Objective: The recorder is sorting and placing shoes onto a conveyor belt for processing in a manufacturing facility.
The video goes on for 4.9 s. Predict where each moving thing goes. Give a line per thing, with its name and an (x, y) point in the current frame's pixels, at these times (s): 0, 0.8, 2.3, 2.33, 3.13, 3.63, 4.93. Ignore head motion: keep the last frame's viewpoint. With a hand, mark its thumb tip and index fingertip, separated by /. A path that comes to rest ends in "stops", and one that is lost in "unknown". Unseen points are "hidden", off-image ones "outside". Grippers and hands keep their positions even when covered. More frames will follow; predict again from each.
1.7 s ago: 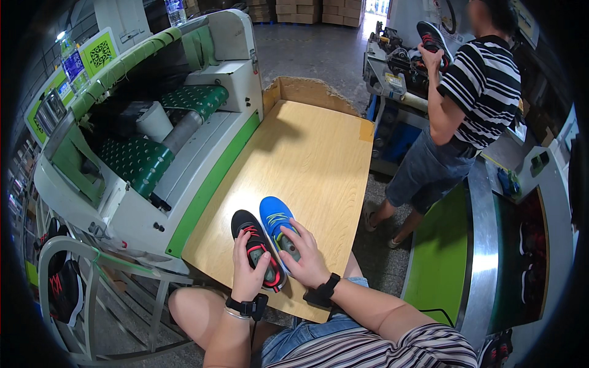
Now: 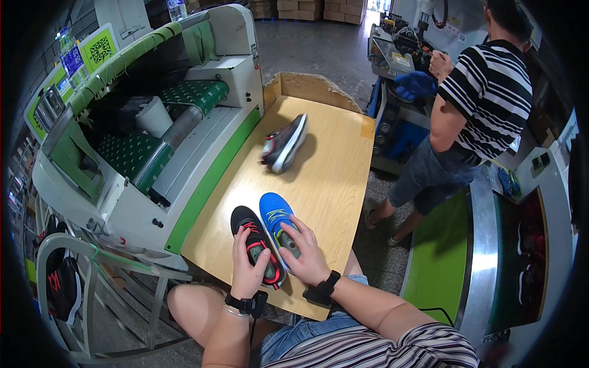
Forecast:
blue sneaker with green laces: hidden (280, 225) (330, 207) (329, 208) (328, 208) (328, 209) (311, 227)
black sneaker with red laces: (284, 144) (284, 144) (251, 170) (243, 174) (250, 245) (236, 236) (238, 236)

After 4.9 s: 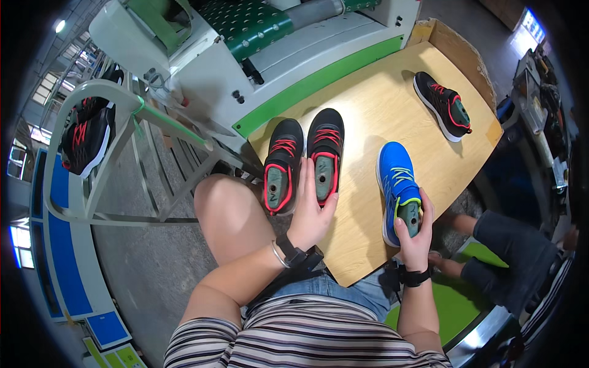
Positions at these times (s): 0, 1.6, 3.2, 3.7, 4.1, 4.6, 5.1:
blue sneaker with green laces: (399, 190) (402, 191) (391, 174) (387, 165) (380, 161) (395, 184) (376, 175)
black sneaker with red laces: (325, 154) (330, 153) hidden (323, 154) (310, 149) (326, 155) (328, 155)
left hand: (333, 194)/(306, 159) (351, 199)/(330, 160) unknown
right hand: (398, 221)/(420, 192) (403, 221)/(426, 194) (381, 209)/(407, 180) (376, 198)/(405, 171) (369, 198)/(394, 168) (388, 217)/(412, 189) (370, 208)/(394, 179)

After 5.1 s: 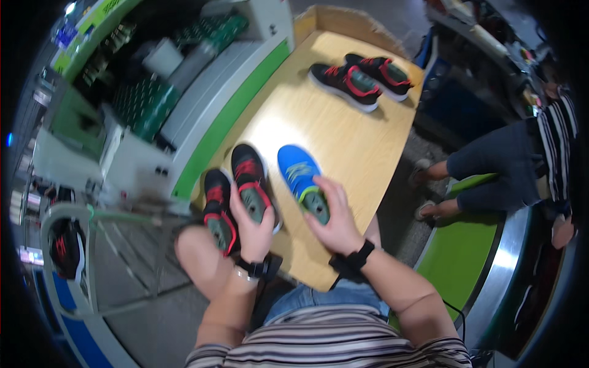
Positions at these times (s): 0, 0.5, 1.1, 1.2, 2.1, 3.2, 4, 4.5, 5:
blue sneaker with green laces: (303, 182) (303, 187) (301, 185) (300, 187) (300, 187) (285, 185) (484, 354) outside outside
black sneaker with red laces: (253, 186) (269, 199) (276, 206) (277, 207) (274, 212) (302, 218) (464, 344) (452, 359) (452, 359)
left hand: (269, 209)/(234, 185) (301, 234)/(254, 204) (314, 236)/(268, 200) (309, 235)/(269, 203) (261, 220)/(259, 206) (280, 236)/(264, 218) (274, 211)/(266, 193) (269, 205)/(261, 189) (273, 218)/(266, 202)
right hand: (309, 214)/(317, 179) (317, 219)/(318, 179) (332, 220)/(331, 194) (338, 217)/(334, 197) (325, 238)/(325, 207) (315, 228)/(321, 191) (460, 348)/(466, 354) (448, 333)/(465, 330) (418, 296)/(425, 287)

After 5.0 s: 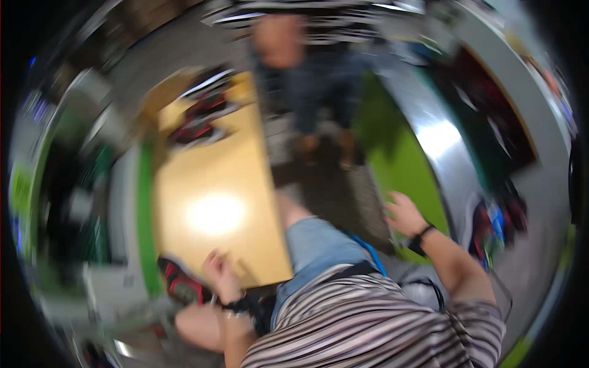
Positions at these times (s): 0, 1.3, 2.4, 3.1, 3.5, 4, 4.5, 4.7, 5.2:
black sneaker with red laces: (183, 282) (180, 276) (163, 249) stops
black sneaker with red laces: (196, 134) (212, 169) (194, 235) stops
black sneaker with red laces: (210, 108) (210, 108) (223, 106) (218, 116) (230, 148) (240, 176) (246, 172) (245, 174) (251, 185)
black sneaker with red laces: hidden (157, 166) (157, 166) (159, 169) (221, 198) (229, 209) stops
left hand: (226, 259)/(213, 252) (218, 282)/(182, 287) (180, 240)/(153, 223) (165, 178)/(158, 193) (235, 211)/(222, 211) (239, 240)/(232, 222) (189, 237)/(175, 225) (180, 209)/(173, 202) (234, 256)/(206, 234)
right hand: (388, 219)/(385, 208) (227, 174)/(235, 162) (231, 104)/(243, 97) (223, 119)/(227, 104) (240, 155)/(240, 137) (253, 189)/(250, 164) (259, 183)/(254, 161) (259, 186)/(255, 164) (252, 78)/(262, 75)

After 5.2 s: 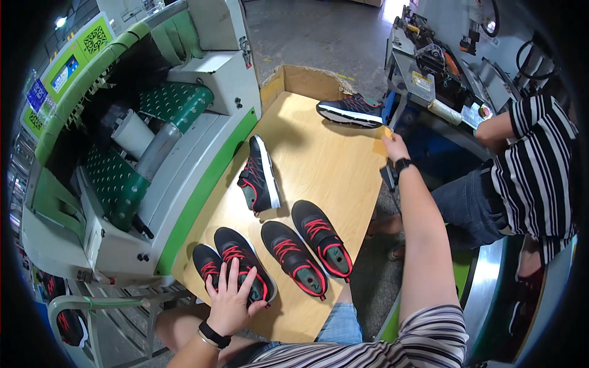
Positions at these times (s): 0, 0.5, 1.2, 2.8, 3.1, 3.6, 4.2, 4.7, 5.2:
black sneaker with red laces: (210, 269) (210, 269) (210, 269) (220, 277) (223, 277) stops
black sneaker with red laces: (351, 110) (336, 125) (341, 181) (332, 229) (335, 230) (336, 229) (335, 229) (335, 232) (338, 229)
black sneaker with red laces: hidden hidden hidden (291, 160) (291, 160) (291, 160) (306, 151) (259, 150) (76, 192)
left hand: (267, 306)/(253, 271) (264, 311)/(249, 277) (262, 305)/(249, 270) (245, 302)/(215, 279) (247, 302)/(217, 280) (290, 200)/(280, 187) (302, 166)/(288, 138) (214, 147)/(229, 144) (72, 201)/(80, 180)
right hand: (380, 134)/(388, 135) (351, 138)/(369, 127) (347, 207)/(358, 185) (343, 255)/(361, 234) (344, 256)/(362, 234) (340, 258)/(359, 236) (324, 261)/(346, 237) (322, 261)/(343, 238) (341, 256)/(358, 229)

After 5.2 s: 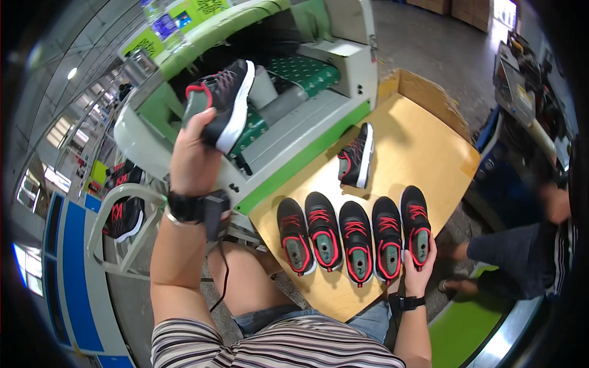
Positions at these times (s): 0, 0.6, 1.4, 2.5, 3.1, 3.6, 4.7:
black sneaker with red laces: (416, 225) (424, 224) (328, 50) (287, 57) stops
black sneaker with red laces: (356, 156) (356, 156) (356, 156) (356, 156) (356, 156) (346, 148) (317, 68)
black sneaker with red laces: (221, 103) (241, 114) (218, 106) stops
black sneaker with red laces: hidden (374, 132) hidden (421, 172) (282, 169) (242, 140) (236, 126)
left hand: (207, 111)/(219, 100) (267, 108)/(227, 111) (322, 266)/(317, 230) (316, 263)/(311, 225) (246, 186)/(299, 169) (211, 145)/(255, 132) (278, 202)/(292, 196)
right hand: (407, 255)/(430, 236) (422, 248)/(437, 233) (309, 59)/(319, 40) (426, 188)/(435, 178) (364, 200)/(357, 168) (342, 187)/(330, 165) (321, 79)/(330, 62)

